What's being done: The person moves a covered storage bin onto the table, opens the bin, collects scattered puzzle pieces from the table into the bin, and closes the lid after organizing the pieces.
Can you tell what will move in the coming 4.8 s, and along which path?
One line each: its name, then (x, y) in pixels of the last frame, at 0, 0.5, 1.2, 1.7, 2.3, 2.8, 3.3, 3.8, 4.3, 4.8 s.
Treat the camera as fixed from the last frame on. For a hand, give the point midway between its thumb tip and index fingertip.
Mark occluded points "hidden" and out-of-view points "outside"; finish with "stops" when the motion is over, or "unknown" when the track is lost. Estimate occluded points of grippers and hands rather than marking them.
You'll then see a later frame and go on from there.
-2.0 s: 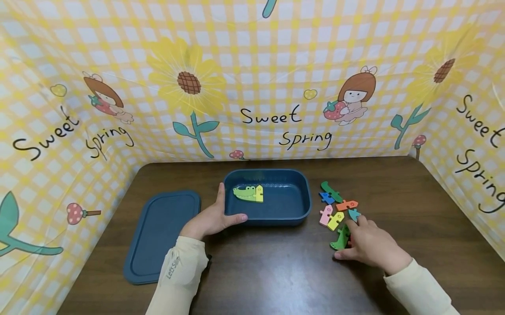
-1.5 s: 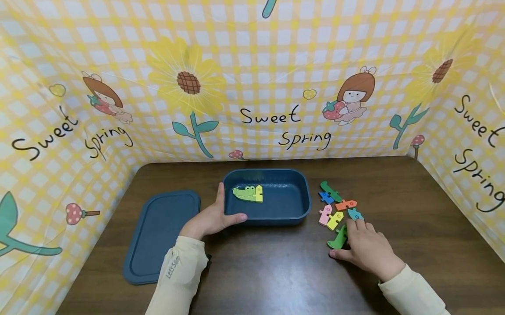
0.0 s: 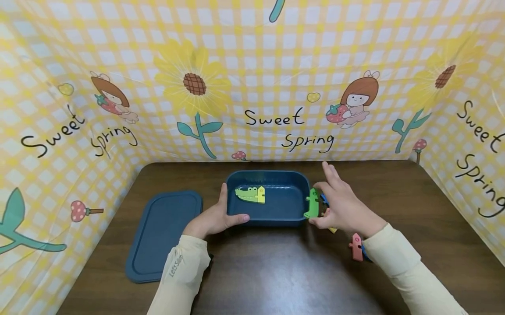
green crocodile leg puzzle piece: (312, 204) (285, 192) (269, 184) (262, 185) (265, 185) (268, 189) (269, 191) (269, 200) stops
right hand: (303, 204) (275, 192) (260, 183) (252, 183) (255, 185) (258, 188) (260, 190) (259, 187) (271, 176) (315, 185)

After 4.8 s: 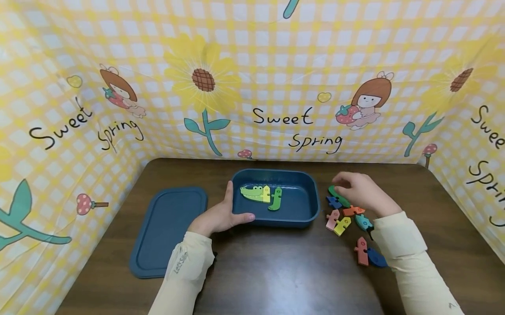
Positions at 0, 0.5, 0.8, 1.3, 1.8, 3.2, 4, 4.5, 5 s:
yellow puzzle piece: (342, 226) (342, 226) (342, 226) (342, 227) (342, 229) (344, 212) (311, 187) (295, 184) (284, 186)
right hand: (322, 186) (340, 223) (337, 228) (335, 229) (329, 228) (332, 213) (302, 191) (285, 186) (275, 187)

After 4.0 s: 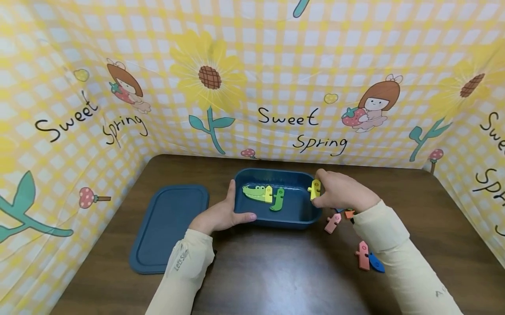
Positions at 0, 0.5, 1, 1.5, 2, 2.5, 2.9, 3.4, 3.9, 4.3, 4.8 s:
yellow puzzle piece: (315, 189) (299, 185) (288, 187) (287, 190) (288, 194) stops
right hand: (305, 192) (288, 187) (278, 187) (277, 191) (277, 194) (281, 195) (278, 190) (286, 175) (319, 186) (336, 200) (352, 210)

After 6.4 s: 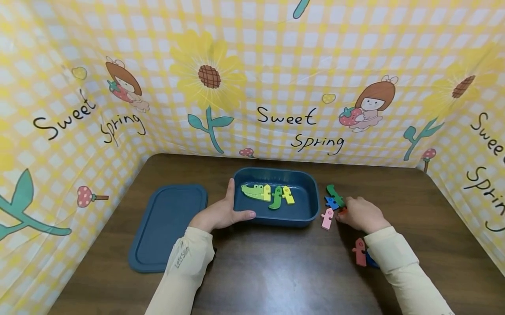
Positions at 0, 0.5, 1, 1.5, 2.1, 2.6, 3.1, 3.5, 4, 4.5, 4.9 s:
orange puzzle piece: (343, 211) (346, 211) (345, 212) (348, 214) (337, 202) (314, 195) (306, 193) (302, 192) (298, 193) stops
right hand: (332, 211) (337, 214) (332, 212) (336, 214) (324, 201) (303, 195) (295, 193) (292, 192) (288, 192) stops

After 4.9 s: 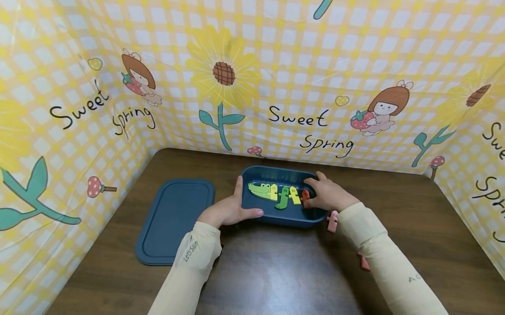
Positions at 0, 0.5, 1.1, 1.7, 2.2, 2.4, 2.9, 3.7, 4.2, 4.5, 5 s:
light pink puzzle piece: (332, 221) (332, 221) (332, 221) (332, 221) (332, 221) (332, 221) (332, 221) (329, 230) (329, 230) (331, 228) (337, 206)
right hand: (295, 191) (312, 180) (326, 194) (341, 204) (370, 221) (367, 223) (333, 218) (319, 227) (316, 227) (320, 226) (325, 204)

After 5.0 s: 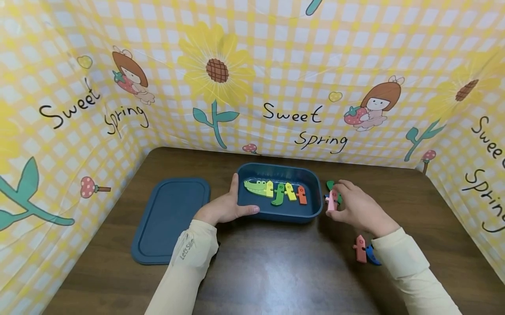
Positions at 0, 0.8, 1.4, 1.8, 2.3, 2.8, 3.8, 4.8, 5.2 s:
light pink puzzle piece: (332, 201) (316, 195) (312, 195) (311, 194) (311, 195) (307, 200) stops
right hand: (320, 200) (305, 194) (300, 193) (299, 192) (298, 192) (298, 191) (323, 209) (347, 245) (346, 247)

